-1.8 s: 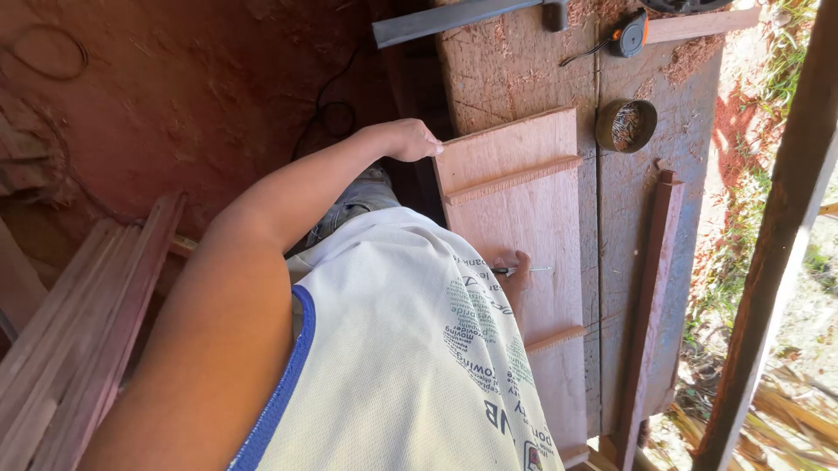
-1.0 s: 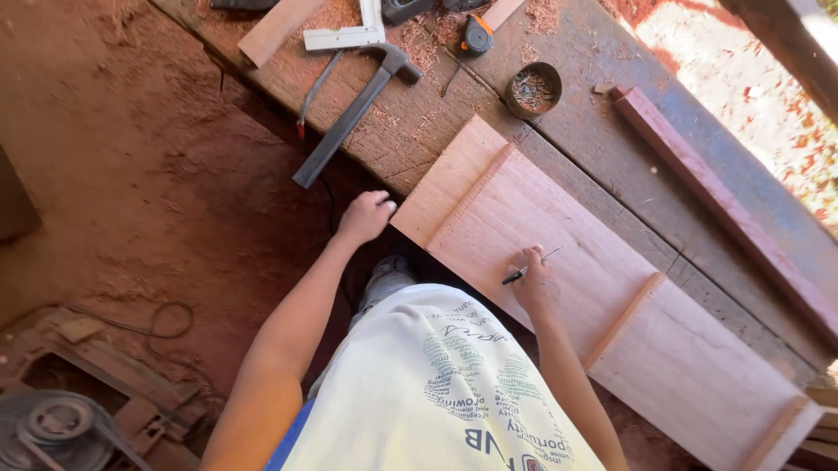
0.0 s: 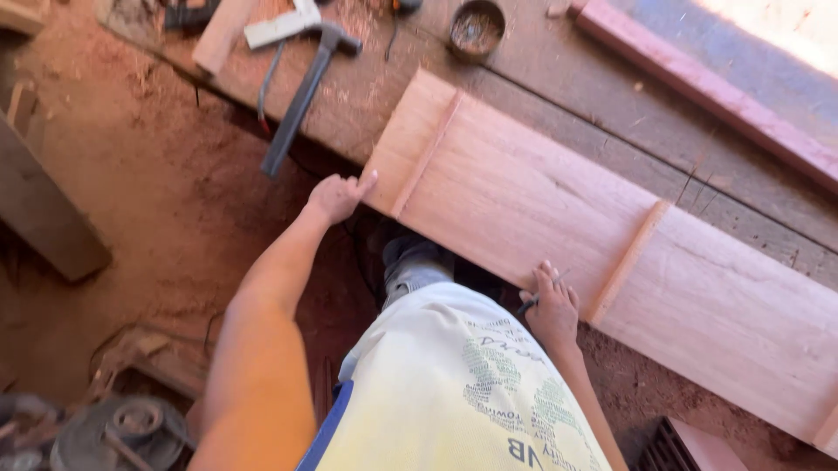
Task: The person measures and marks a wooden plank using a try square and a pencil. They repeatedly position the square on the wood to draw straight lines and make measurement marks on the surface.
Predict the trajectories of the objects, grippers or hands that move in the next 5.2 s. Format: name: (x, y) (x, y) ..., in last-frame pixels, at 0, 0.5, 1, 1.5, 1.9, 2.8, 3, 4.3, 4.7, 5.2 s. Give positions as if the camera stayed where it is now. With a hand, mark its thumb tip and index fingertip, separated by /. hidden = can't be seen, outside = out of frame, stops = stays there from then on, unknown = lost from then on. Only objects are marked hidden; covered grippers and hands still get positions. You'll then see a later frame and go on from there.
metal try square: (296, 16) outside (387, 8) (503, 72) (620, 321) (711, 398) (745, 413) (797, 423) (790, 421) (780, 410)
pen with black cap: (540, 296) (511, 294) (426, 363) (420, 403) (437, 433) (516, 438) (556, 461) (656, 419) (664, 425) (755, 461)
left hand: (353, 192)/(369, 173) (295, 42)/(282, 30) unknown
right hand: (524, 293)/(539, 268) (496, 278)/(519, 271) (421, 345)/(436, 353) (423, 385)/(429, 394) (441, 428)/(446, 430) (524, 436)/(524, 433) (565, 459)/(568, 458) (672, 419)/(667, 405) (681, 425)/(676, 410) (771, 468)/(769, 444)

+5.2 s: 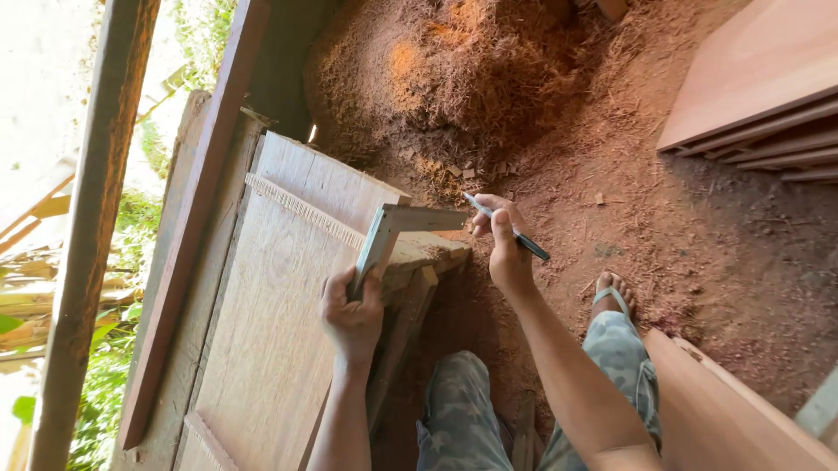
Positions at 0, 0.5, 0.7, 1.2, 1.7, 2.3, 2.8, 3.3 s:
pen with black cap: (507, 226) (486, 211) (477, 204) (452, 223) (462, 222) (459, 222) (454, 224) (459, 218)
right hand: (500, 214)/(478, 204) (467, 208)/(468, 203) (479, 207)/(462, 195) (456, 224)/(449, 223) (464, 221)/(458, 222) (462, 222)/(456, 222) (459, 224)/(452, 223) (464, 218)/(457, 220)

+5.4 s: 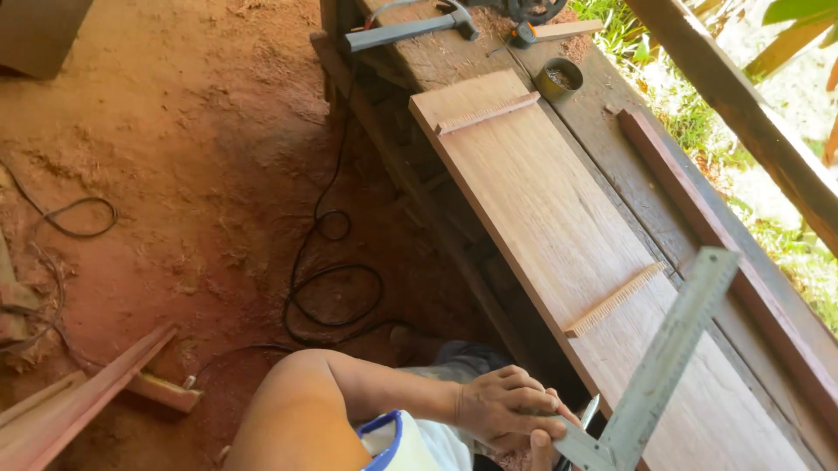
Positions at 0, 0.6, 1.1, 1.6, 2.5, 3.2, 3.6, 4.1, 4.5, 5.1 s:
metal try square: (655, 379) (586, 221) (429, 122) (415, 120) (411, 118) (400, 130) (394, 130) (402, 124) stops
pen with black cap: (584, 421) (526, 249) (488, 135) (471, 123) (474, 122) (472, 137) (474, 143) (480, 148) (486, 150) (536, 167)
left hand: (542, 436)/(564, 428) (467, 269)/(459, 239) (444, 148)/(426, 154) (438, 147)/(422, 150) (448, 116)/(407, 130) (429, 120)/(411, 126) (429, 117)/(407, 121) (444, 128)/(410, 122) stops
right hand: (550, 428)/(563, 406) (583, 289)/(591, 281) (465, 140)/(468, 131) (444, 136)/(449, 123) (446, 142)/(451, 117) (442, 152)/(446, 131) (445, 158)/(452, 138) (459, 163)/(467, 141) (468, 191)/(475, 175) (517, 251)/(518, 245)

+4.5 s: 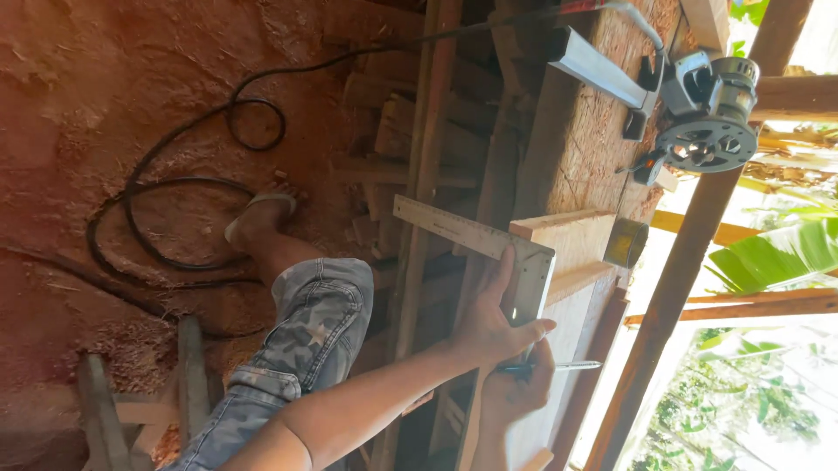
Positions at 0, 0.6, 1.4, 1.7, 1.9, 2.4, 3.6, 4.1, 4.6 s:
metal try square: (487, 241) (491, 242) (485, 245) (484, 247) (484, 245) (484, 244) (485, 245) (450, 263) outside
pen with black cap: (550, 368) (552, 368) (574, 233) (537, 221) (532, 223) (549, 224) (609, 268) hidden hidden
left hand: (547, 328)/(505, 246) (549, 330)/(506, 248) (542, 330)/(500, 252) (543, 333)/(501, 252) (546, 331)/(505, 250) (547, 329)/(503, 249) (546, 329)/(503, 250) (493, 343)/(458, 268) outside
right hand: (494, 387)/(516, 378) (479, 448)/(479, 426) (568, 240)/(564, 220) (532, 235)/(527, 229) (523, 240)/(526, 231) (541, 236)/(536, 230) (592, 268)/(598, 267) outside/(449, 466) outside

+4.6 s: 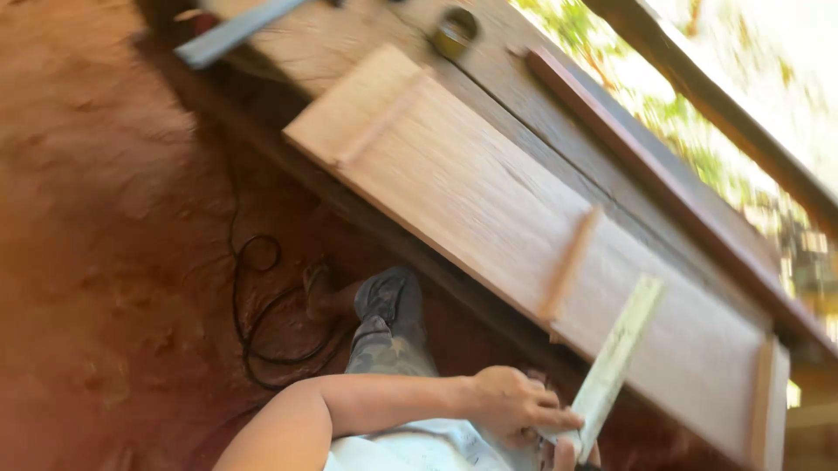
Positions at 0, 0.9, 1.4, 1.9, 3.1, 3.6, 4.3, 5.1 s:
wide wooden plank with three battens: (563, 262) (532, 247) (547, 266) (508, 224) (548, 250) (534, 243) (530, 234) (530, 234)
metal try square: (609, 373) outside (772, 468) hidden (711, 457) (711, 431) (715, 415) (697, 422)
left hand: (531, 435)/(580, 424) (502, 297)/(519, 278) (511, 306)/(529, 292) (472, 253)/(493, 246) outside/(681, 434) (636, 459)/(692, 437) outside/(713, 437) outside/(705, 428)
right hand: (570, 451)/(575, 431) outside outside/(737, 470) unknown

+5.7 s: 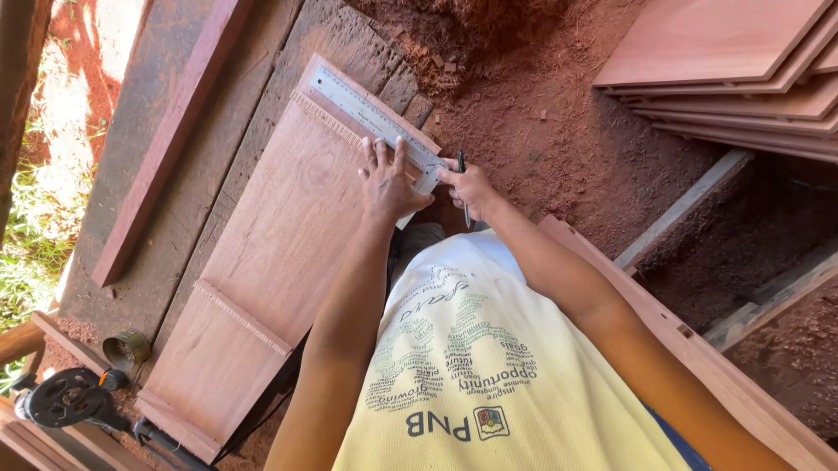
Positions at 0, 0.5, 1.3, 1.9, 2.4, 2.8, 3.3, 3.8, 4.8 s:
metal try square: (386, 127) (389, 131) (390, 129) (390, 128) (381, 126) (373, 121) (373, 122) (371, 116) (339, 233)
pen with black cap: (463, 188) (465, 189) (466, 188) (466, 186) (449, 92) (353, 71) (351, 73) (419, 131) (386, 287)
left hand: (429, 201)/(398, 138) (429, 201)/(399, 138) (429, 200)/(400, 138) (427, 200)/(400, 137) (427, 204)/(397, 137) (427, 204)/(396, 137) (425, 204)/(397, 137) (428, 204)/(395, 135) (359, 276)/(340, 261)
right hand: (438, 170)/(434, 161) (439, 171)/(433, 163) (440, 170)/(434, 162) (440, 169)/(435, 161) (451, 65)/(434, 87) (335, 70)/(334, 62) (333, 75)/(330, 65) (412, 136)/(408, 128) (380, 296)/(370, 280)

